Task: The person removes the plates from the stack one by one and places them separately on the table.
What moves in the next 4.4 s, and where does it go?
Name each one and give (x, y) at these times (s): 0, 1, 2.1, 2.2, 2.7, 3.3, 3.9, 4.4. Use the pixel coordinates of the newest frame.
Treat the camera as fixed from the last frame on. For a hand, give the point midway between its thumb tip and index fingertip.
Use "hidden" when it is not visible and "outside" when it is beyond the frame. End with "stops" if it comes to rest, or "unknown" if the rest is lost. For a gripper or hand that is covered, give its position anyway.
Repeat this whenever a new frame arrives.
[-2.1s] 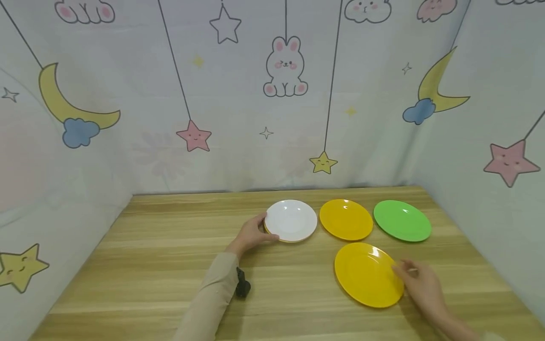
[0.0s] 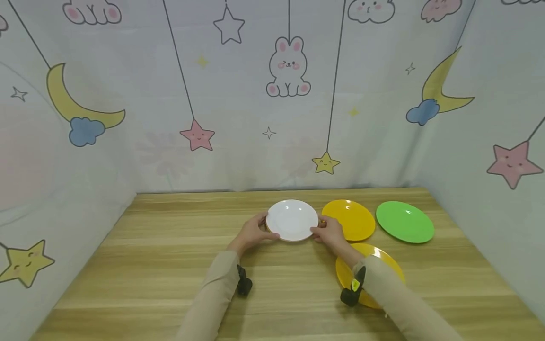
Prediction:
white plate: (292, 220) (290, 219) (288, 220) (288, 220) (286, 219) (283, 220) (270, 216) (249, 213)
left hand: (270, 222) (268, 220) (263, 219) (263, 219) (261, 217) (257, 216) (244, 213) (223, 213)

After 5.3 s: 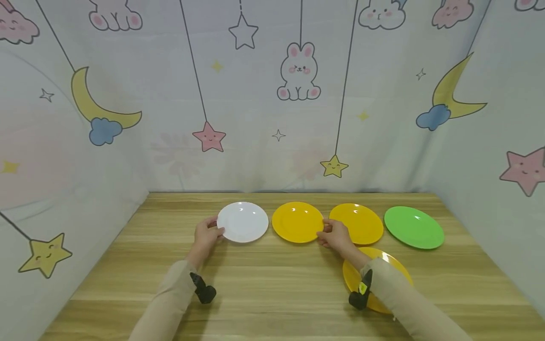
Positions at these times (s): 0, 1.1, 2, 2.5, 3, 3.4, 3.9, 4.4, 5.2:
left hand: (218, 222) (218, 229) (233, 214) (262, 217) (270, 220) (273, 223) (276, 227) (278, 227) (274, 220)

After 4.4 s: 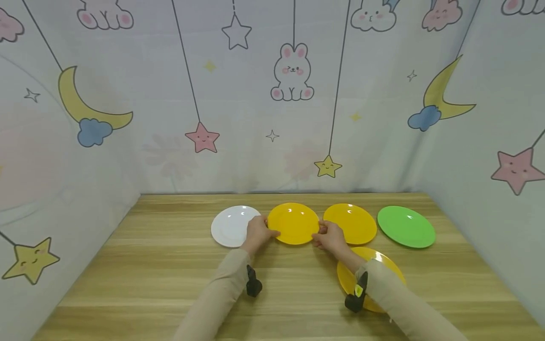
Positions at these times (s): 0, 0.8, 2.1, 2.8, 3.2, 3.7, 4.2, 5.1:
yellow plate: (293, 223) (293, 222) (260, 209) (227, 209) (206, 212) (187, 215) (180, 221) (184, 226)
left hand: (272, 228) (268, 221) (236, 208) (203, 211) (181, 215) (163, 222) (157, 230) (163, 238)

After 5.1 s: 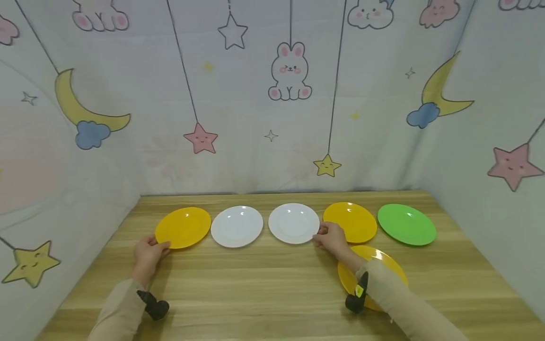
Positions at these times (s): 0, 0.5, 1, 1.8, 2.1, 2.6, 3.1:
right hand: (309, 233) (309, 231) (306, 229) (309, 227) (310, 224) stops

